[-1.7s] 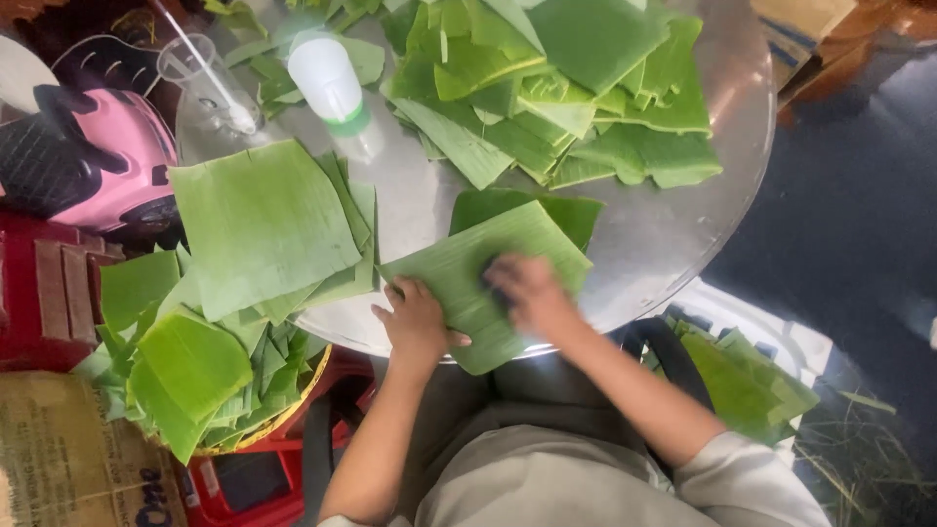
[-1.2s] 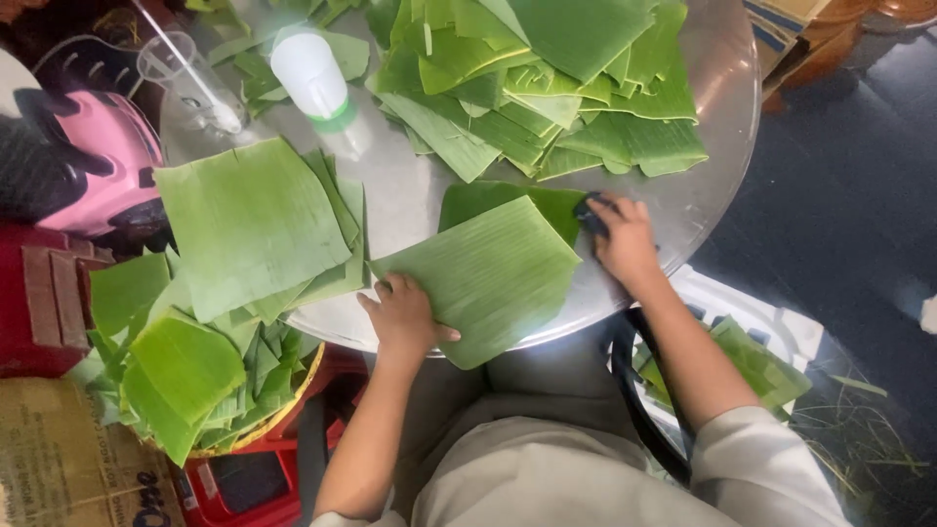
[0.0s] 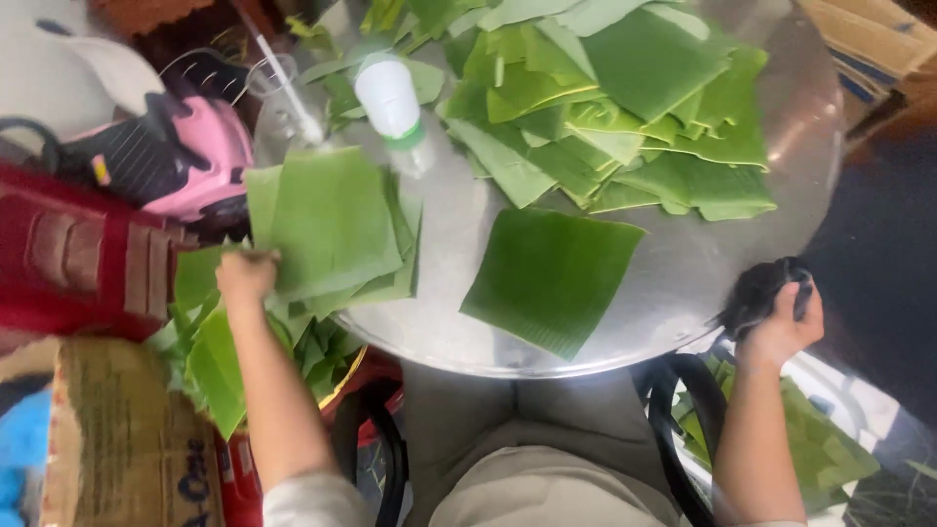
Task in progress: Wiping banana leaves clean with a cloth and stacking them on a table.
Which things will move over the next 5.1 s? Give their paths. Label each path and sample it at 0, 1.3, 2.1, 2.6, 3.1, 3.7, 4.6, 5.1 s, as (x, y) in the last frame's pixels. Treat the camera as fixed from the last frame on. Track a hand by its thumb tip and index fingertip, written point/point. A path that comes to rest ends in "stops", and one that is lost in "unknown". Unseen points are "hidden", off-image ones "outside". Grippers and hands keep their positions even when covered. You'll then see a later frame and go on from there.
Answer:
dark blue cloth: (761, 293) (579, 336) (547, 329) (548, 390) (530, 329) (536, 342) (638, 403) (701, 409)
left hand: (279, 252)/(275, 274) (505, 333)/(490, 332) (454, 371)/(432, 339) (393, 354)/(395, 335) (438, 306)/(454, 289) (458, 328)/(447, 311) (576, 232)/(569, 210) (669, 139)/(671, 111)
right hand: (792, 283)/(799, 273) (671, 298)/(655, 314) (671, 299)/(675, 231) (729, 311)/(722, 323) (606, 289)/(620, 296) (599, 303)/(611, 276) (642, 372)/(651, 365) (723, 398)/(731, 390)

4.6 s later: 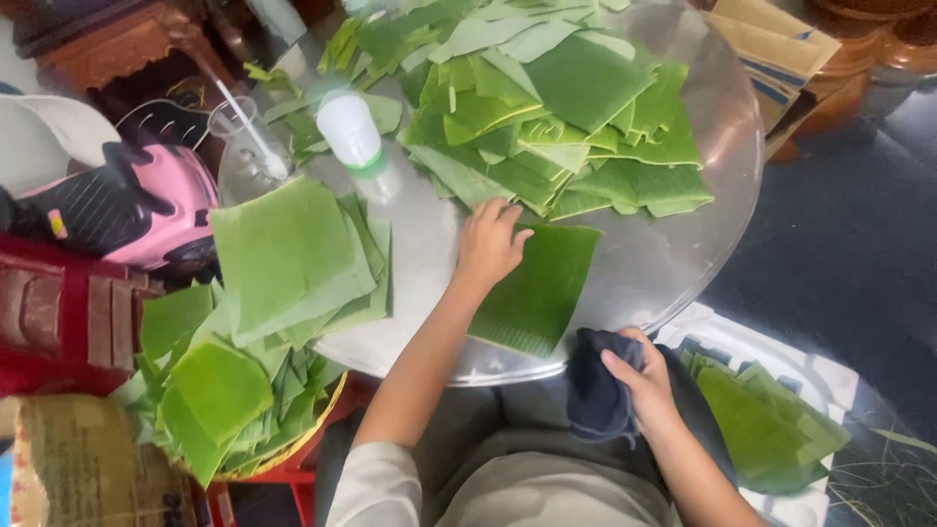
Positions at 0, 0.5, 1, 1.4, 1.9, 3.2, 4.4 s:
dark blue cloth: (600, 384) (661, 386) (688, 358) (644, 252) (644, 252) (644, 252) (630, 258)
banana leaf piece with dark glossy face and pale underside: (586, 81) (587, 76) (555, 92) (430, 269) (439, 302) (458, 289) (441, 330)
left hand: (527, 231)/(518, 212) (601, 143)/(599, 118) (524, 131)/(527, 126) (471, 319)/(475, 316) (455, 321)/(465, 307) (525, 332)/(542, 312) (406, 377)/(367, 378)
right hand: (600, 353)/(608, 347) (678, 372)/(685, 364) (718, 324)/(743, 316) (575, 301)/(584, 269) (482, 417)/(467, 402) unknown

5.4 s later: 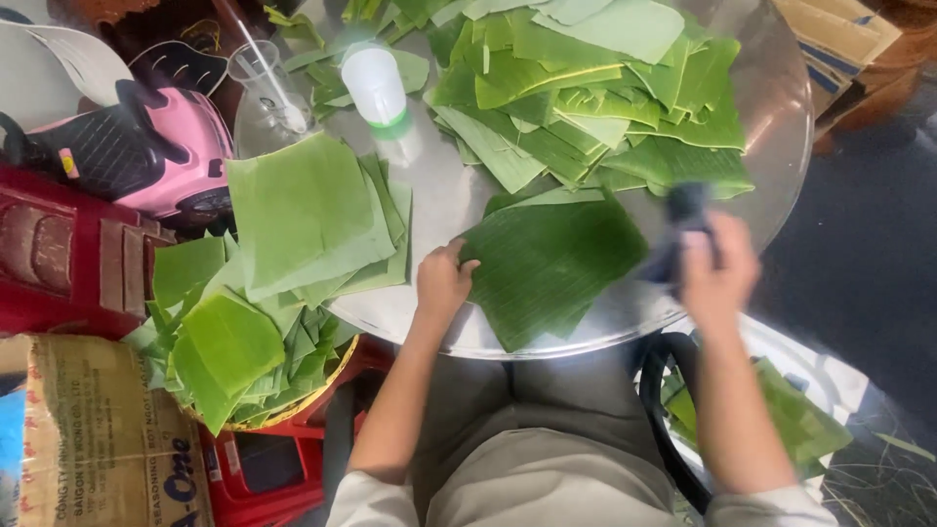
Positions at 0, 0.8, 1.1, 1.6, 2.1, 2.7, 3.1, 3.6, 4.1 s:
dark blue cloth: (682, 231) (491, 280) (519, 337) (544, 225) (481, 264) (479, 272) (547, 235) (623, 239) (609, 240)
banana leaf piece with dark glossy face and pale underside: (553, 265) (553, 269) (552, 264) (552, 280) (552, 275) (555, 277) (550, 284) (543, 282) (543, 280)
left hand: (477, 263)/(462, 240) (449, 273)/(456, 262) (478, 301)/(455, 257) (476, 308)/(455, 258) (471, 308)/(450, 260) (465, 305)/(449, 259) (473, 308)/(454, 256) stops
right hand: (693, 233)/(696, 216) (482, 300)/(473, 281) (504, 352)/(496, 339) (543, 244)/(523, 227) (485, 273)/(466, 251) (479, 283)/(472, 257) (551, 246)/(544, 235) (617, 252)/(611, 235) (615, 251)/(609, 232)

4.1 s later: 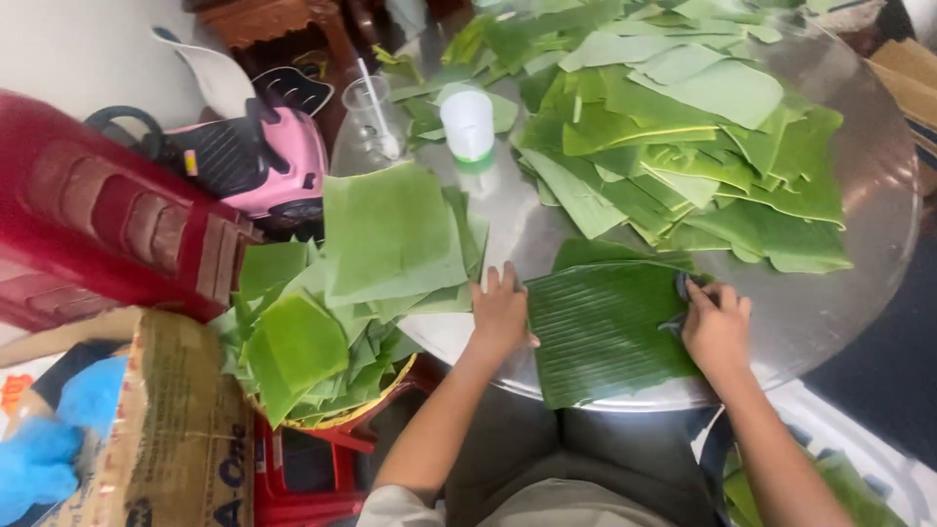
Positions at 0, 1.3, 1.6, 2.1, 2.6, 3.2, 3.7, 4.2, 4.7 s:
dark blue cloth: (685, 297) (567, 339) (566, 303) (667, 267) (907, 337) (793, 348) (558, 322) (672, 311) (784, 300)
banana leaf piece with dark glossy face and pale underside: (612, 328) (621, 337) (621, 332) (617, 330) (633, 340) (602, 330) (607, 332) (595, 335) (599, 332)
left hand: (537, 349)/(519, 293) (531, 351)/(521, 295) (532, 372)/(522, 293) (539, 365)/(554, 339) (536, 400)/(567, 387) (501, 294)/(500, 278) (518, 340)/(505, 313) (517, 339)/(507, 307) (603, 316)/(594, 280)
right hand: (689, 309)/(683, 289) (566, 350)/(556, 339) (573, 309)/(565, 290) (670, 262)/(664, 252) outside (854, 361)/(870, 322) (576, 322)/(564, 309) outside (819, 291)/(816, 270)

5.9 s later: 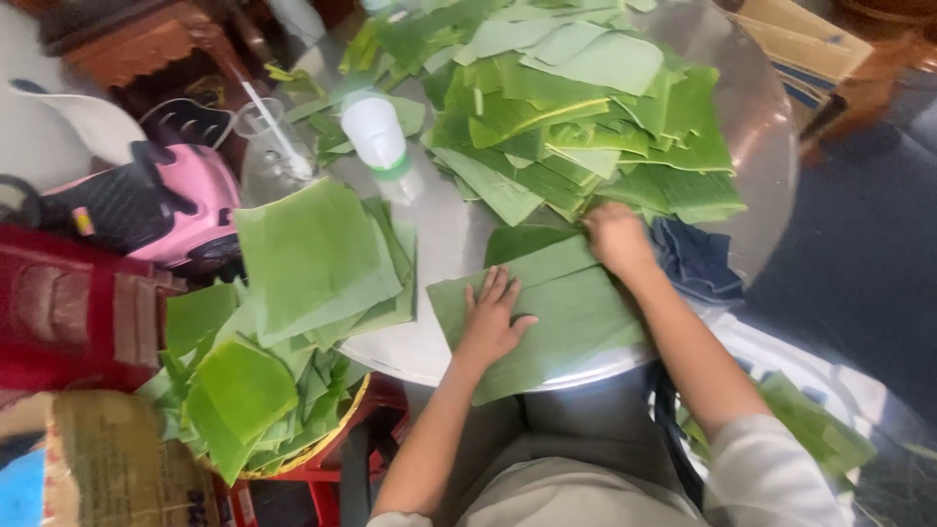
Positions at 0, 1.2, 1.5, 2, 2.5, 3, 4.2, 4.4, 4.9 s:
dark blue cloth: (697, 262) (724, 234) (482, 283) (551, 268) (479, 319) (492, 284) (661, 267) (675, 258) (675, 258)
banana leaf piece with dark glossy face and pale underside: (539, 312) (540, 301) (541, 301) (538, 302) (541, 303) (540, 301) (534, 288) (534, 294) (526, 288)
left hand: (536, 316)/(518, 281) (467, 337)/(446, 294) (468, 337)/(443, 291) (468, 339)/(443, 293) (467, 342)/(443, 294) (475, 353)/(443, 292) (508, 369)/(515, 339) (511, 370)/(517, 348) (491, 359)/(500, 346)
right hand: (585, 224)/(588, 225) (729, 199)/(731, 198) (472, 261)/(466, 262) (536, 262)/(529, 249) (471, 299)/(457, 284) (505, 283)/(492, 271) (660, 245)/(664, 230) (633, 270)/(646, 250) (593, 308)/(581, 319)

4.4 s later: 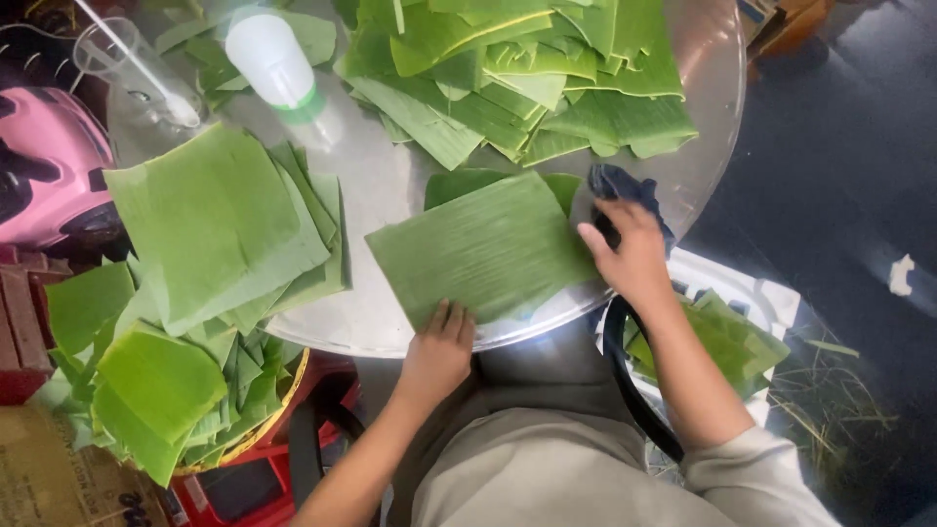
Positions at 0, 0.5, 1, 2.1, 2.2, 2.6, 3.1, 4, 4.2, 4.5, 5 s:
dark blue cloth: (630, 202) (630, 202) (618, 200) (451, 269) (470, 261) (520, 201) (443, 257) (479, 255) (474, 253) (374, 237) (364, 222)
banana leaf piece with dark glossy face and pale underside: (483, 253) (474, 249) (476, 245) (479, 241) (480, 244) (459, 252) (468, 247) (471, 244) (473, 241) (481, 247) (483, 248)
left hand: (463, 337)/(469, 313) (441, 328)/(450, 312) (475, 340)/(468, 313) (467, 339)/(466, 314) (464, 340)/(466, 315) (471, 339)/(467, 315) (524, 261)/(489, 229) (503, 292)/(511, 267) (499, 290)/(506, 261) (406, 258)/(406, 229) (392, 251)/(383, 215)
right hand: (587, 222)/(599, 199) (546, 265)/(534, 277) (603, 213)/(631, 181) (495, 268)/(476, 242) (487, 275)/(463, 252) (532, 216)/(525, 189) (520, 224)/(509, 212) stops

